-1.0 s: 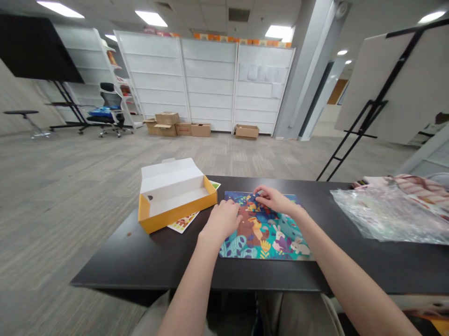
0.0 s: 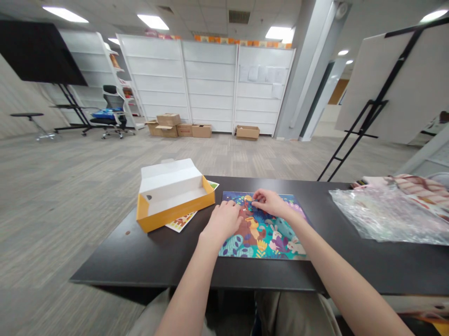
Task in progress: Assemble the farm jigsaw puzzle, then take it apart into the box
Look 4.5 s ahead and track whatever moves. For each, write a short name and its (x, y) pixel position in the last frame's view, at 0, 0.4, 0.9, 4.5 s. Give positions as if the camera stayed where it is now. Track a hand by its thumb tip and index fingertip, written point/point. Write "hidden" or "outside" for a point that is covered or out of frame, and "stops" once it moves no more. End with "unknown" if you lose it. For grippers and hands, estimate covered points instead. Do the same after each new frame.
clear plastic bag for farm puzzle pieces: (396, 217) (396, 217) (396, 217) outside
left hand: (241, 216)/(239, 211) (251, 219)/(249, 211) (252, 219)/(250, 210) (270, 232)/(268, 228)
right hand: (252, 204)/(254, 200) (253, 207)/(248, 206) (252, 206)/(248, 205) outside

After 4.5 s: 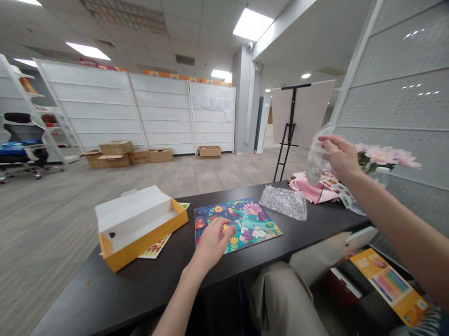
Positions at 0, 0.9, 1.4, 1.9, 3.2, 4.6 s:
clear plastic bag for farm puzzle pieces: (318, 157) (213, 198) (215, 200) (217, 213) (216, 220) (218, 222)
empty clear plastic bag: (284, 202) (284, 202) (296, 195) (308, 193) (301, 194) (301, 194)
left hand: (234, 226)/(234, 225) (195, 205)/(206, 198) (194, 208)/(196, 200) (198, 215)/(198, 208) (206, 214)/(203, 209) (209, 215)/(204, 211)
right hand: (323, 141)/(318, 140) (281, 197)/(290, 194) (314, 192)/(313, 193) (302, 172)/(305, 172) (220, 200)/(222, 204) (226, 199)/(227, 201)

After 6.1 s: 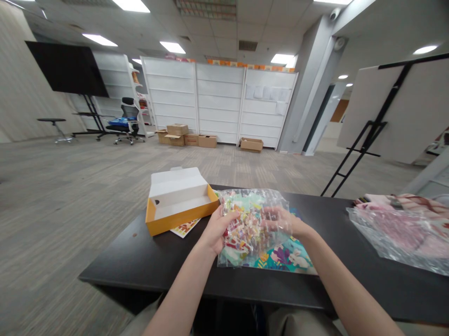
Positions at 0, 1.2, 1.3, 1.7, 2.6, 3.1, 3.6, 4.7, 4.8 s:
clear plastic bag for farm puzzle pieces: (251, 227) (215, 214) (217, 215) (223, 217) (234, 217) (227, 211) (226, 201) (258, 232) (259, 232)
yellow-green puzzle piece: hidden hidden hidden hidden hidden (257, 216) (267, 204) hidden hidden
left hand: (243, 214)/(237, 205) (205, 204)/(210, 199) (207, 204)/(211, 199) (215, 204)/(217, 198) (222, 205)/(228, 201) (215, 201)/(218, 196) (208, 197)/(212, 191) (253, 217)/(247, 204) (254, 218)/(249, 206)
right hand: (260, 225)/(265, 226) (265, 218)/(263, 214) (256, 217)/(253, 210) (245, 224)/(241, 214) (248, 216)/(241, 216) (255, 222)/(252, 217) (268, 206)/(269, 203) (255, 209)/(250, 205) (255, 210)/(249, 206)

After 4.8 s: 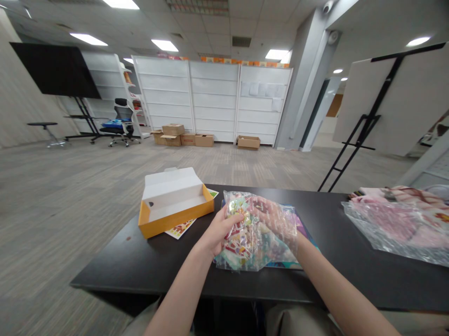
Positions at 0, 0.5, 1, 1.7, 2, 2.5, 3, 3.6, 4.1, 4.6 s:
clear plastic bag for farm puzzle pieces: (253, 231) (258, 230) (260, 228) (221, 198) (226, 202) (249, 214) (256, 216) (259, 220) (215, 186) (221, 180)
bunch of green puzzle pieces: hidden hidden (259, 208) (287, 207) (293, 213) stops
bunch of red and green puzzle pieces: hidden hidden hidden hidden hidden hidden hidden (245, 217) (267, 189) (238, 225)
left hand: (248, 216)/(242, 205) (249, 216)/(245, 205) (253, 224)/(249, 209) (209, 202)/(208, 193) (217, 205)/(216, 196) (238, 205)/(234, 200) (242, 202)/(243, 204) (248, 234)/(244, 212) (213, 215)/(208, 200) (213, 209)/(210, 197)
right hand: (248, 208)/(243, 204) (246, 214)/(243, 209) (256, 204)/(252, 201) (291, 205)/(291, 204) (289, 199)/(291, 201) (255, 222)/(247, 216) (246, 220)/(237, 214) (244, 220)/(238, 222) (271, 190)/(272, 187) (240, 221)/(242, 221)

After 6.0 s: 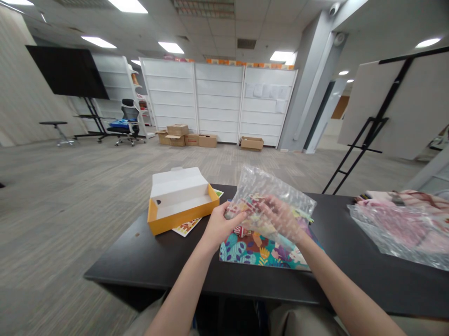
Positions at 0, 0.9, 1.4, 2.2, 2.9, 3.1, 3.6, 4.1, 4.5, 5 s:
clear plastic bag for farm puzzle pieces: (270, 203) (217, 167) (241, 180) (275, 216) (255, 178) (265, 177) (382, 206) (395, 220) (406, 231) (406, 231)
bunch of red and white puzzle pieces: (258, 207) (248, 239) (254, 243) stops
bunch of pale green and red puzzle pieces: hidden hidden hidden (251, 218) (294, 251) stops
left hand: (248, 214)/(244, 209) (212, 191)/(209, 192) (230, 199)/(227, 199) (252, 213)/(248, 210) (234, 196)/(229, 198) (253, 203)/(247, 204) (285, 217)/(275, 209) (247, 210)/(243, 206) (246, 225)/(247, 226) (255, 226)/(254, 227)
right hand: (260, 205)/(256, 205) (250, 237)/(249, 235) (271, 202)/(271, 204) (249, 218)/(244, 216) (296, 249)/(307, 256) (299, 240)/(294, 222) (404, 217)/(406, 223) unknown

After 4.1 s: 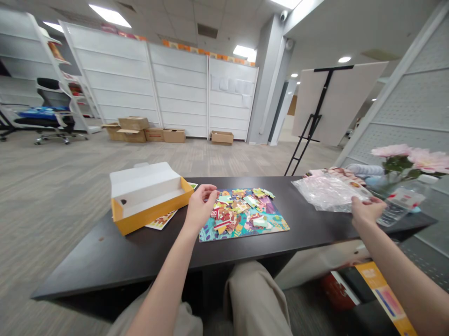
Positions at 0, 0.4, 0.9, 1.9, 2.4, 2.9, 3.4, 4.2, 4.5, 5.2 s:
pale green puzzle piece: (250, 201) (250, 201) (250, 201) (250, 201) (252, 202) (262, 201) (280, 206) stops
left hand: (220, 193)/(216, 191) (221, 207)/(221, 208) (229, 207)/(228, 209) (231, 226)/(233, 219) (234, 221)/(234, 216) (235, 222)/(234, 216) (233, 220)/(232, 215) (234, 224)/(234, 218) stops

